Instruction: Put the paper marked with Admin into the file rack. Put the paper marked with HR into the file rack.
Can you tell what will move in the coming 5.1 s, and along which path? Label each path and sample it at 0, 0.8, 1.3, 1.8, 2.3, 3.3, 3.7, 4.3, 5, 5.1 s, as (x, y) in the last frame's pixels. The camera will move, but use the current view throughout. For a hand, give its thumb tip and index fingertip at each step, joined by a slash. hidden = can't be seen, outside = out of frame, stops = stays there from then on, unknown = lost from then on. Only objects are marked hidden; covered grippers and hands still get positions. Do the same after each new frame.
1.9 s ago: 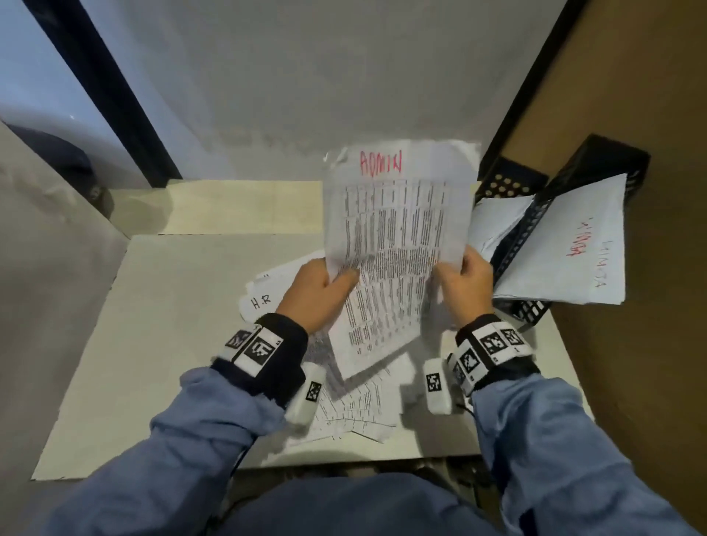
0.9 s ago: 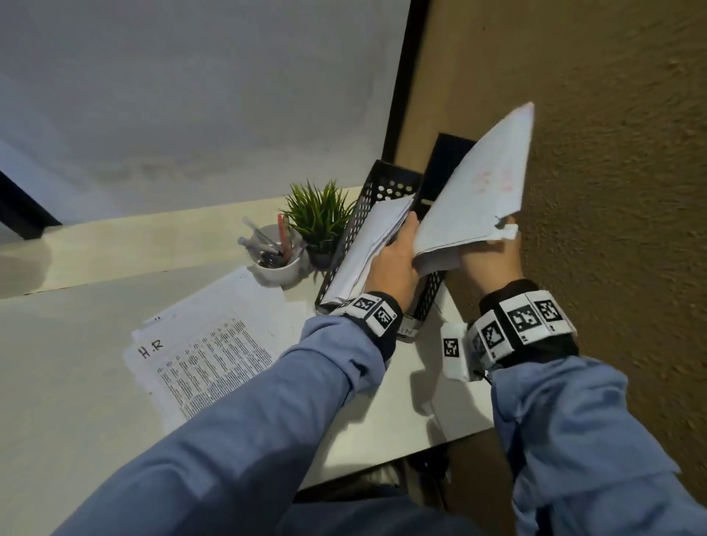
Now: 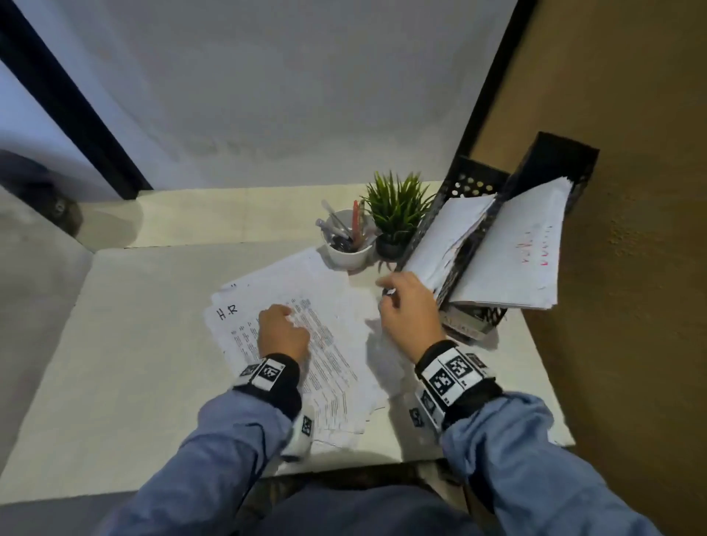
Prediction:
papers marked HR in black and red: (304, 348) (286, 360) (299, 396) (294, 393) (305, 366) (346, 218) (409, 217) (475, 174) (444, 214) (442, 218)
left hand: (294, 331)/(289, 312) (241, 363)/(256, 355) (241, 349)/(231, 348) (221, 363)/(237, 356) (242, 365)/(253, 350) (286, 236)/(281, 257) (364, 196)/(363, 207) (441, 188)/(436, 188) (408, 238)/(420, 223) (414, 238)/(421, 227)
right hand: (388, 294)/(377, 280) (328, 361)/(339, 347) (347, 359)/(338, 346) (347, 360)/(341, 348) (349, 341)/(353, 323) (416, 245)/(442, 231) (411, 270)/(428, 278) (446, 214)/(443, 215) (439, 240)/(442, 217) (427, 241)/(435, 225)

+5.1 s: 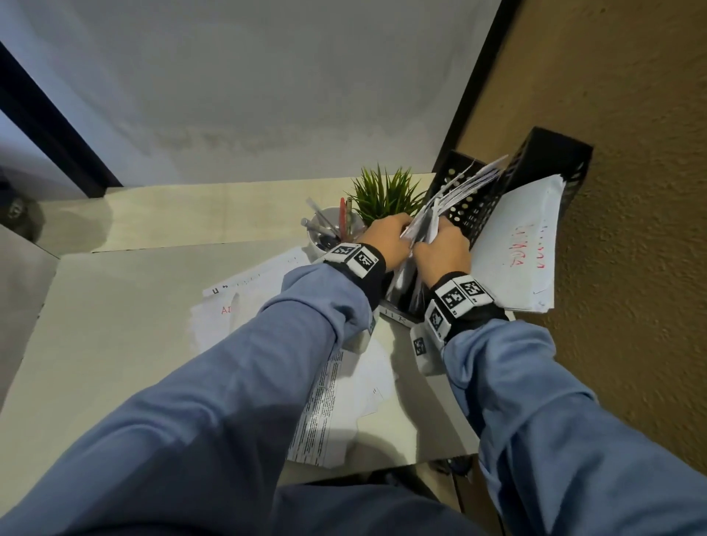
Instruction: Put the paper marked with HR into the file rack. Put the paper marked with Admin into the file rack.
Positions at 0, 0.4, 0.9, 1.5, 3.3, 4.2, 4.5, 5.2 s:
papers marked HR in black and red: (433, 216) (425, 229) stops
papers marked Admin in red and blue: (323, 407) (323, 407) (286, 384) (257, 388) (279, 410) (288, 408) (277, 401) (276, 417)
left hand: (407, 239)/(414, 226) (279, 304)/(268, 300) (249, 376)/(224, 370) (212, 371)/(230, 365) (227, 379)/(242, 372) unknown
right hand: (421, 242)/(428, 224) (387, 279)/(391, 292) (359, 363)/(351, 359) (344, 348)/(368, 311) (357, 344)/(342, 339) (356, 345)/(355, 337) (361, 344)/(351, 340) (348, 357)/(339, 358)

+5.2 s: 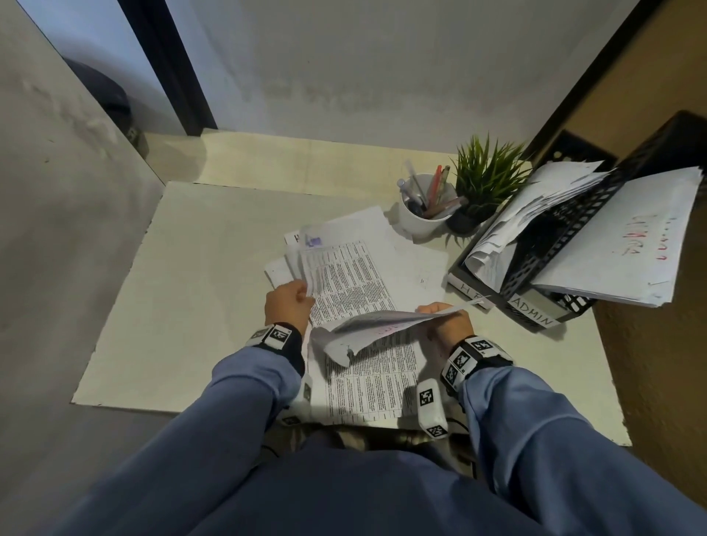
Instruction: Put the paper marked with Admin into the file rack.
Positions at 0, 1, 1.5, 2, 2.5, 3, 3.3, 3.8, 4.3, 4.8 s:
papers marked Admin in red and blue: (370, 354) (371, 322) (382, 247) (389, 241) (386, 245) (542, 212) outside (701, 206) (639, 206) (635, 234)
left hand: (312, 300)/(312, 299) (313, 303)/(313, 301) (331, 252)/(334, 252) (343, 244)/(342, 239) (351, 242)/(347, 244) (488, 203)/(480, 214) (661, 192)/(706, 167) (636, 226)/(668, 193) (623, 267)/(615, 233) (342, 286)/(328, 273)
right hand: (423, 321)/(417, 319) (426, 294)/(426, 287) (429, 247)/(423, 231) (428, 242)/(443, 228) (426, 253)/(426, 255) (640, 228)/(669, 204) (622, 271)/(627, 275) outside/(704, 218) (658, 234)/(676, 218) (446, 278)/(443, 279)

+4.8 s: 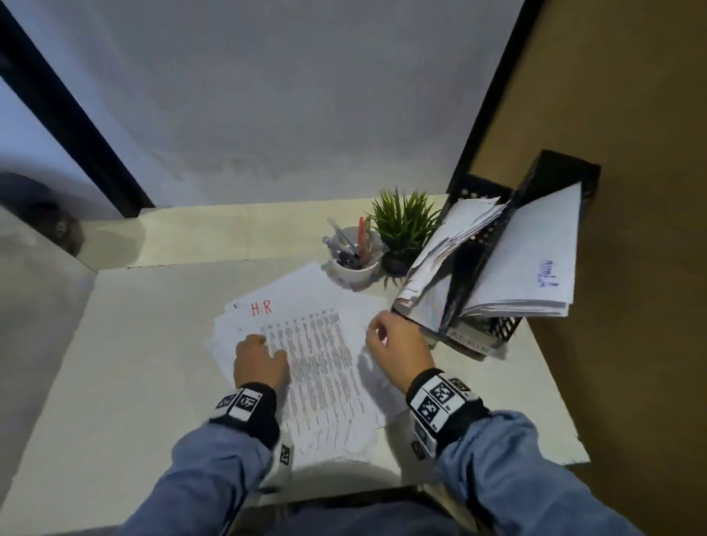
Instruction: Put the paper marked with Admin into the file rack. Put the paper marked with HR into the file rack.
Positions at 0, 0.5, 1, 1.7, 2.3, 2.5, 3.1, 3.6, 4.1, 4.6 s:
papers marked HR in red: (309, 359) (274, 371) (275, 408) (271, 427) (272, 422) (279, 394) (279, 338) (320, 227) (462, 193) (486, 181)
left hand: (278, 352)/(264, 340) (260, 377)/(247, 373) (242, 408)/(261, 403) (242, 376)/(244, 373) (248, 400)/(260, 391) (253, 393)/(270, 359) (275, 356)/(274, 345) (301, 196)/(300, 211) (423, 182)/(423, 183) (446, 217)/(452, 210)
right hand: (371, 329)/(371, 330) (352, 373)/(360, 371) (353, 367)/(359, 341) (365, 385)/(355, 374) (366, 367)/(359, 354) (349, 346)/(353, 336) (342, 331)/(349, 326) (418, 247)/(435, 267) (476, 228)/(481, 231) (478, 207)/(468, 215)

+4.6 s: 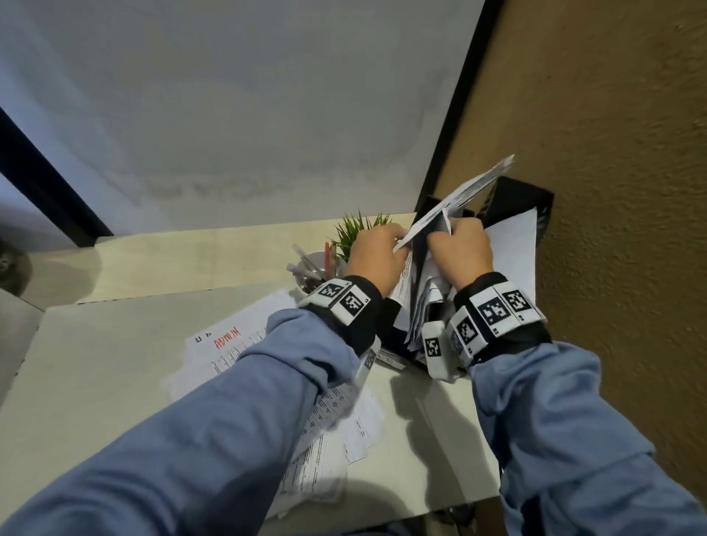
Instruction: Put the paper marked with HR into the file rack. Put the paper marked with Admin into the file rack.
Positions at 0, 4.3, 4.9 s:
papers marked HR in red: (431, 221) (406, 275) (406, 275)
papers marked ADMIN in red and black: (237, 354) (264, 424) (275, 455)
left hand: (407, 245)/(413, 237) (209, 406)/(208, 401) (207, 411)/(190, 404)
right hand: (437, 235)/(427, 243) (334, 379)/(335, 368) (339, 395)/(335, 392)

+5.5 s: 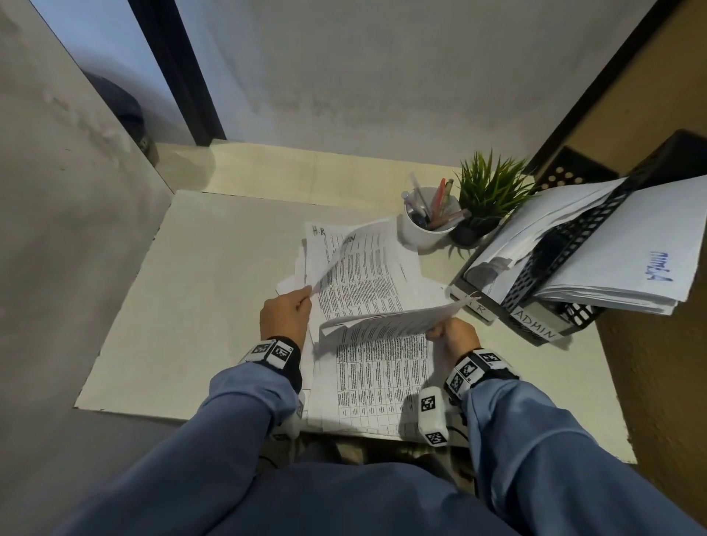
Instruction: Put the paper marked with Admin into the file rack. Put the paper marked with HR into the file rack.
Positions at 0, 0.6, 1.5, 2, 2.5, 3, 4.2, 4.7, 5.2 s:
papers marked ADMIN in red and black: (373, 356) (379, 315) (396, 260) (602, 186) outside (668, 214) (635, 250) stops
printed sheet marked H.R in black: (323, 238) (323, 238) (323, 238) (323, 238) (323, 238) (323, 238) (323, 238) (409, 325) (412, 369)
printed sheet marked H.R in black: hidden hidden hidden hidden hidden hidden hidden (330, 282) (357, 302)
left hand: (302, 297)/(309, 287) (321, 271)/(333, 280) (357, 266)/(354, 271) (550, 170)/(544, 194) (686, 210)/outside (604, 272)/(605, 236) (332, 309)/(302, 307) (321, 339)/(332, 335) (320, 318)/(300, 312)
right hand: (434, 340)/(427, 334) (432, 306)/(423, 301) (426, 278)/(425, 280) (676, 228)/outside (667, 254)/(660, 254) (691, 234)/(695, 230) (431, 328)/(434, 326) (418, 327)/(429, 316) (432, 322)/(425, 337)

